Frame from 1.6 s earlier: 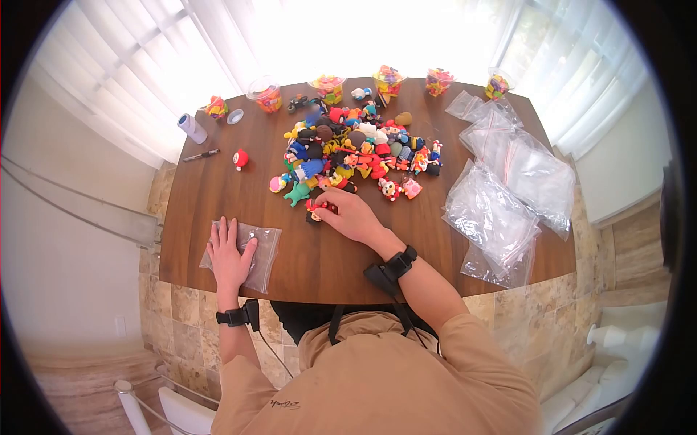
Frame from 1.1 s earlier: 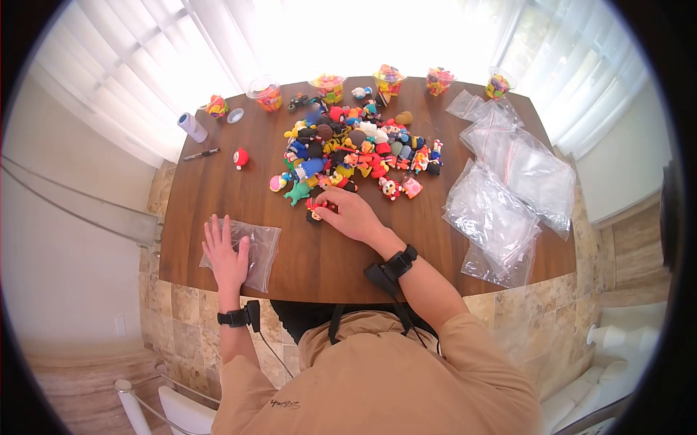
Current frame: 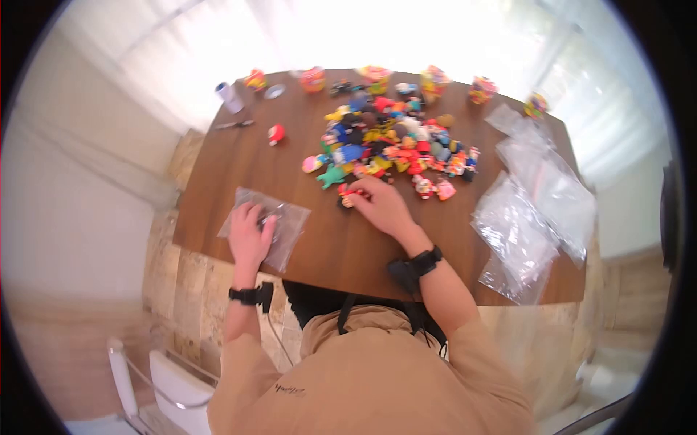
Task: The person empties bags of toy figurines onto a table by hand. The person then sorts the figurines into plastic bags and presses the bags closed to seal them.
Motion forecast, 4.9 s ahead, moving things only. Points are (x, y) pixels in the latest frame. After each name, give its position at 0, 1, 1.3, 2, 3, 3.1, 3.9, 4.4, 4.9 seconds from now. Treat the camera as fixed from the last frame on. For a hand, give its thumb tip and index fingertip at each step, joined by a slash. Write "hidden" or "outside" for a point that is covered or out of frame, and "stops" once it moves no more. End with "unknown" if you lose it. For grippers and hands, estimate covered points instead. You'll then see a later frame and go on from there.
black smartphone: hidden hidden hidden hidden (300, 329) (305, 326) (308, 334) (294, 350) (295, 351)
left hand: (273, 218)/(261, 208) (307, 321)/(309, 320) (325, 331)/(330, 324) (346, 305)/(349, 305) (299, 338)/(289, 323) (309, 337)/(293, 317) (311, 349)/(306, 338) (281, 349)/(304, 344) (281, 349)/(304, 346)

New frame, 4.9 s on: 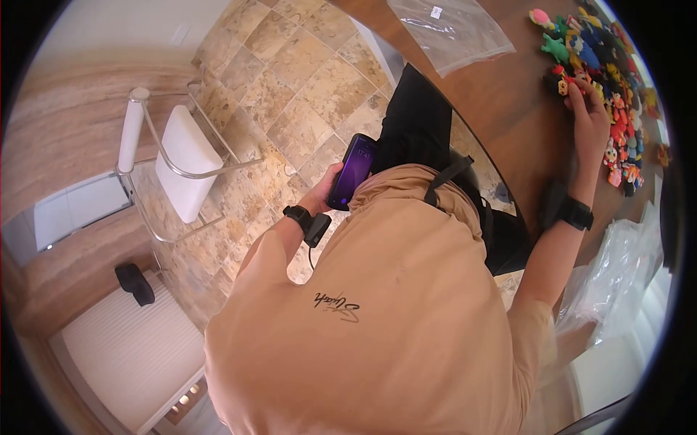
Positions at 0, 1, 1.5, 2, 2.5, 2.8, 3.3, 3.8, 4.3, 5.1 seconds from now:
black smartphone: (353, 171) (397, 159) hidden hidden hidden hidden hidden hidden hidden hidden
left hand: (341, 159)/(366, 172) (384, 174)/(404, 136) (416, 150)/(438, 129) (391, 177)/(420, 168) (429, 168)/(443, 163) (432, 163)/(433, 159) (404, 178)/(404, 176) unknown

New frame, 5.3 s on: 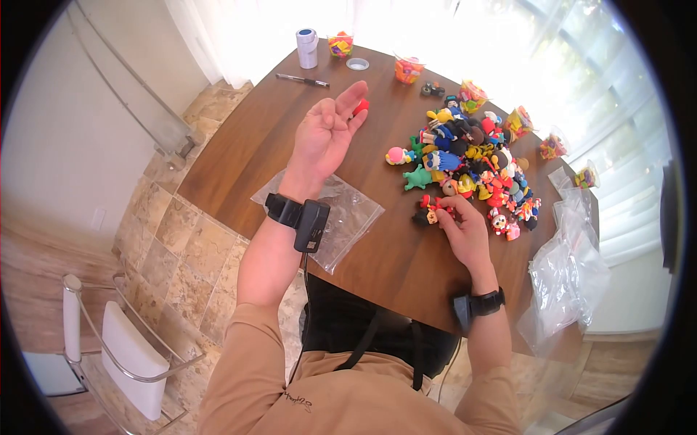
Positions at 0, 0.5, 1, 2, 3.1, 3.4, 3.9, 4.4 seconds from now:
left hand: (339, 108)/(322, 126) (339, 108)/(320, 125) (299, 85)/(348, 74) (279, 83)/(344, 74) (348, 111)/(348, 75) (348, 124)/(337, 78) (338, 104)/(324, 125) (336, 103)/(324, 124)

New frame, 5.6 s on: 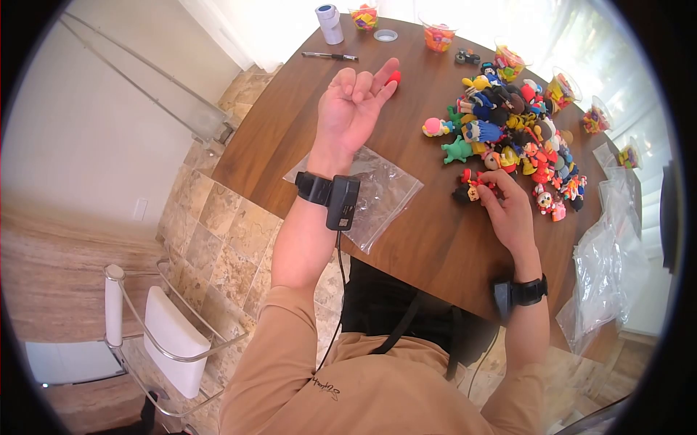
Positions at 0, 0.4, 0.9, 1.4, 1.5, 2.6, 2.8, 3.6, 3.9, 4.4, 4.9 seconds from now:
left hand: (358, 75)/(346, 95) (329, 58)/(366, 43) (292, 67)/(365, 42) (287, 70)/(364, 41) unknown
right hand: (481, 189)/(483, 181) (480, 189)/(481, 182) (480, 190)/(481, 182) (480, 189)/(482, 182) (480, 190)/(482, 182) (480, 190)/(482, 182) (481, 190)/(482, 182) (481, 190)/(482, 182) (481, 190)/(482, 182) (481, 189)/(482, 183) (511, 186)/(516, 153)

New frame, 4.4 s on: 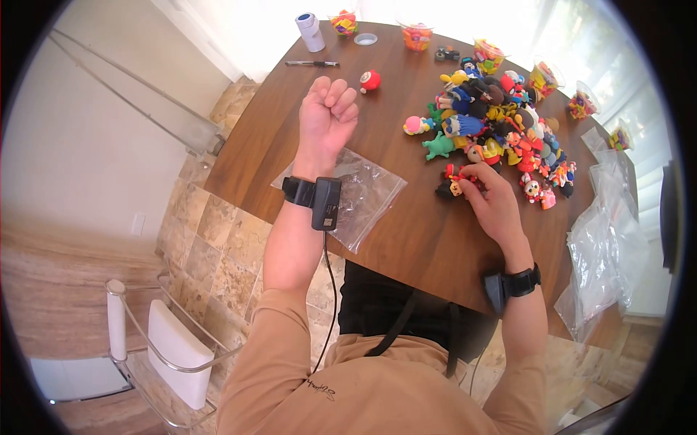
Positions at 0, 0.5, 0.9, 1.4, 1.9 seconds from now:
right hand: (463, 182)/(464, 176) (493, 176)/(496, 143) (495, 182)/(504, 132) (487, 187)/(493, 137) (470, 190)/(481, 196)

